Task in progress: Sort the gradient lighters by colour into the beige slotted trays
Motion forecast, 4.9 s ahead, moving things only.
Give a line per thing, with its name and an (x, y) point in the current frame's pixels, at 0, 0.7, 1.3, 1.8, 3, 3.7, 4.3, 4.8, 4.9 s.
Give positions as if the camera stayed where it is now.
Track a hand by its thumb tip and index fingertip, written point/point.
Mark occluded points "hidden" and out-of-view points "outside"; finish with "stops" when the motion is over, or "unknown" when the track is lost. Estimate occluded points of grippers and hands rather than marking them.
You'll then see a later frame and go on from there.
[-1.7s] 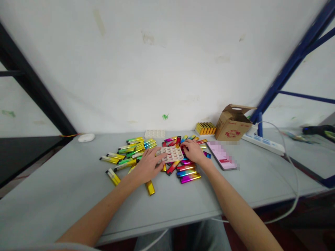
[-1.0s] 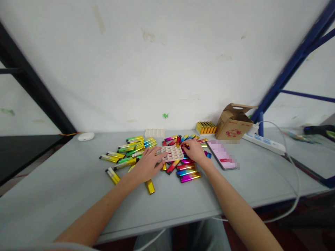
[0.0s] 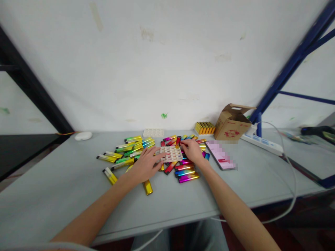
red-gold gradient lighter: (184, 147) (192, 136) (191, 136) (188, 139) (184, 145) (181, 146) (179, 147) stops
right hand: (182, 144)/(180, 144) (189, 134)/(188, 131) (189, 134)/(186, 130) (186, 138)/(185, 136) (183, 136)/(186, 149) (179, 140)/(182, 148) (177, 140)/(181, 150) (179, 146)/(173, 143) (179, 144)/(171, 144)

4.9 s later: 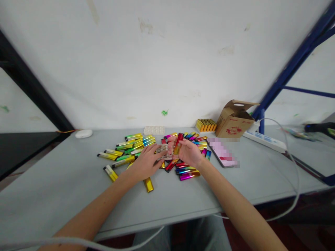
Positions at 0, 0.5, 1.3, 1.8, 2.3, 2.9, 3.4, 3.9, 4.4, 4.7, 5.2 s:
beige slotted tray: (166, 152) (172, 152) stops
red-gold gradient lighter: (178, 144) (183, 137) (176, 144) (175, 143) (176, 142) stops
red-gold gradient lighter: hidden hidden hidden hidden hidden hidden (188, 143) (188, 144) (187, 143) (187, 143) (192, 131)
right hand: (179, 142)/(172, 141) (181, 135)/(176, 133) (176, 142)/(175, 137) (177, 140)/(176, 137) (180, 139)/(179, 131) (197, 142)/(195, 141) (187, 144)/(185, 142) (187, 144)/(184, 141) (189, 145)/(183, 141) (188, 144)/(183, 142) (191, 130)/(191, 128)

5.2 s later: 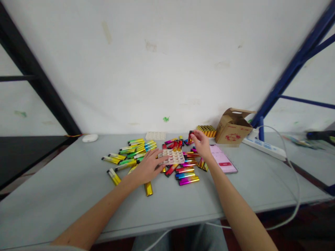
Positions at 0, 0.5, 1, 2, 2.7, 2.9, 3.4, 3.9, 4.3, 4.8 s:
red-gold gradient lighter: (191, 137) (165, 155) (153, 150) (146, 149) (144, 150) (144, 149) (145, 149) stops
left hand: (163, 164)/(169, 158) (168, 162)/(168, 154) (159, 148)/(158, 149) (145, 138)/(149, 151) (144, 141)/(146, 151) (144, 142)/(146, 150) (145, 143)/(147, 150) (147, 143)/(148, 153) stops
right hand: (190, 136)/(190, 134) (165, 157)/(166, 153) (192, 136)/(188, 139) (189, 139)/(185, 142) stops

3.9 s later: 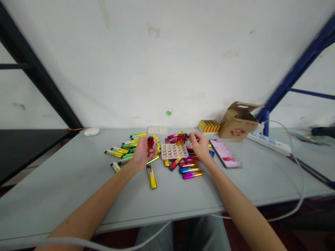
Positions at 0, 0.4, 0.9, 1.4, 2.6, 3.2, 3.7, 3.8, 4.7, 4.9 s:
beige slotted tray: (174, 151) (174, 151) (174, 151) (175, 150) (165, 156) (164, 157) (174, 145) stops
red-gold gradient lighter: (150, 144) (149, 144) (150, 144) (153, 141) (159, 140) (162, 143) (175, 135) stops
left hand: (150, 136)/(152, 146) (150, 138)/(151, 145) (151, 138)/(152, 145) (154, 138)/(155, 137) (164, 142)/(164, 139) (163, 146)/(165, 143) (165, 152)/(163, 141) (164, 153)/(164, 144) (164, 156)/(167, 149) (163, 156)/(166, 149)
right hand: (191, 134)/(188, 137) (192, 134)/(188, 135) (191, 134)/(188, 135) (188, 136)/(186, 134) (169, 165)/(172, 146) (168, 166)/(171, 147) (177, 153)/(181, 137) (177, 154)/(182, 138) (185, 144)/(187, 146) (182, 163)/(180, 162)

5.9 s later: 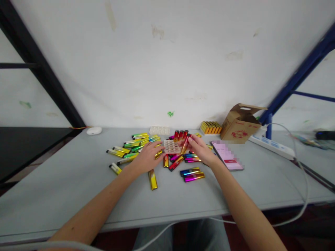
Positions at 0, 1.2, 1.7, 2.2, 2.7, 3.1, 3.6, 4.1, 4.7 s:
red-gold gradient lighter: (185, 144) (190, 142) (194, 141) (195, 142) (191, 144) (188, 145) (188, 145) (188, 143) (188, 139)
left hand: (164, 154)/(165, 149) (164, 154)/(166, 143) (166, 156)/(167, 141) (166, 156)/(168, 144) (167, 155)/(169, 145) (167, 154)/(169, 147) stops
right hand: (187, 138)/(186, 142) (189, 136)/(187, 138) (196, 131)/(194, 144) (197, 134)/(197, 144) (191, 137)/(192, 145) (187, 139)/(189, 146) (187, 137)/(189, 146) (188, 139)/(180, 137) (187, 134)/(179, 136)

